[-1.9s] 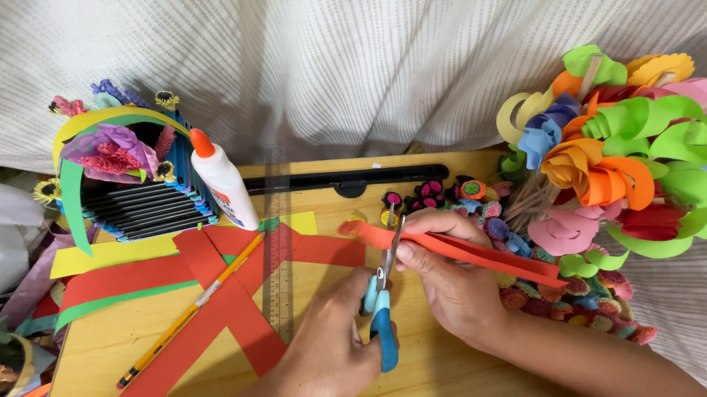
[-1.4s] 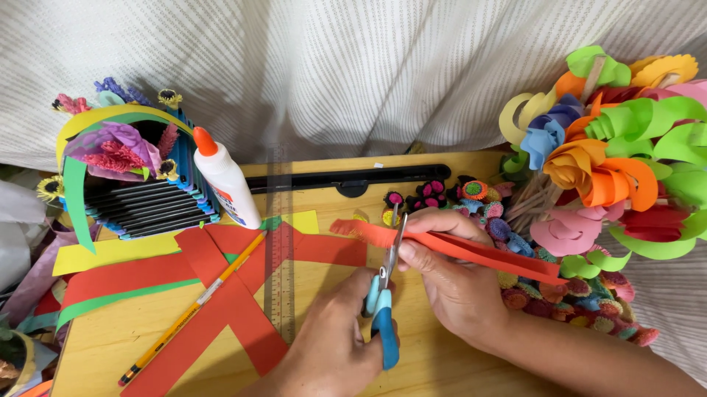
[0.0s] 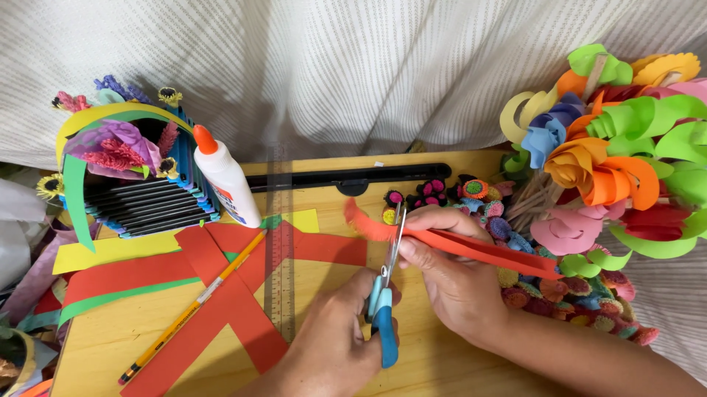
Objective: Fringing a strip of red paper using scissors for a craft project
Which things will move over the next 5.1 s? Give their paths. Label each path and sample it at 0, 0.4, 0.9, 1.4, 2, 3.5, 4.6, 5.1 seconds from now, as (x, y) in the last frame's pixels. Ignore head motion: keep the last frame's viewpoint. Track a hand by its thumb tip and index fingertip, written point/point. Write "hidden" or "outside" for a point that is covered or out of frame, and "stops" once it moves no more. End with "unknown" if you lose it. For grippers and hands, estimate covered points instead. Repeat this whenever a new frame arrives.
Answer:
blue-handled scissors: (384, 281) (369, 282) (363, 324) (386, 344) stops
folded red paper strip with fringe: (444, 243) (469, 210) (464, 217) (426, 251) (368, 287) (366, 288) (364, 292) (360, 294)
left hand: (390, 327)/(396, 302) (343, 335)/(350, 300) (315, 350)/(342, 296) (365, 283)/(374, 266) (373, 274)/(379, 264) (358, 257)/(368, 262) (362, 259)/(365, 266) (364, 263)/(364, 264)
right hand: (403, 248)/(410, 228) (440, 203)/(438, 191) (427, 207)/(430, 204) (384, 260)/(383, 219) (391, 244)/(367, 238) (374, 259)/(367, 256) (375, 259)/(370, 262) (371, 262)/(369, 264)

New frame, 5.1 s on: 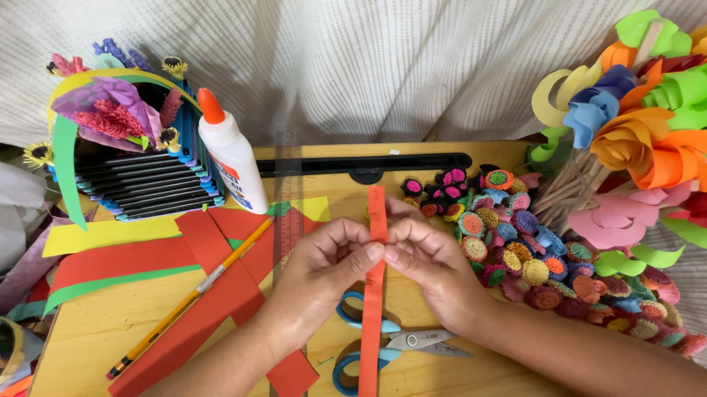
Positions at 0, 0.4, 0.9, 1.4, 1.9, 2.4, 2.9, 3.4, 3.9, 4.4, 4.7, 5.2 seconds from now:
left hand: (380, 251)/(380, 253) (372, 241)/(380, 248) (372, 244)/(374, 250) (374, 245)/(378, 251) (373, 241)/(377, 254) (361, 232)/(372, 249) (375, 247)/(381, 251) (367, 239)/(375, 255) (367, 247)/(372, 252) (367, 249)/(372, 254) (362, 253)/(373, 256) (358, 256)/(371, 254)

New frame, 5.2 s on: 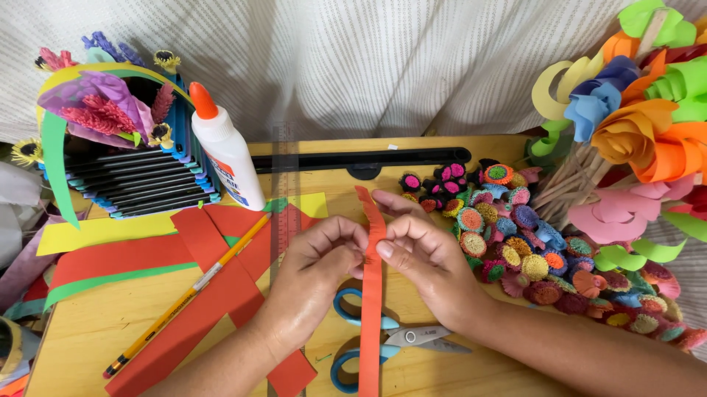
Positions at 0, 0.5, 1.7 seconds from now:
left hand: (355, 252)/(368, 251) (368, 255)/(369, 255) (362, 234)/(374, 246)

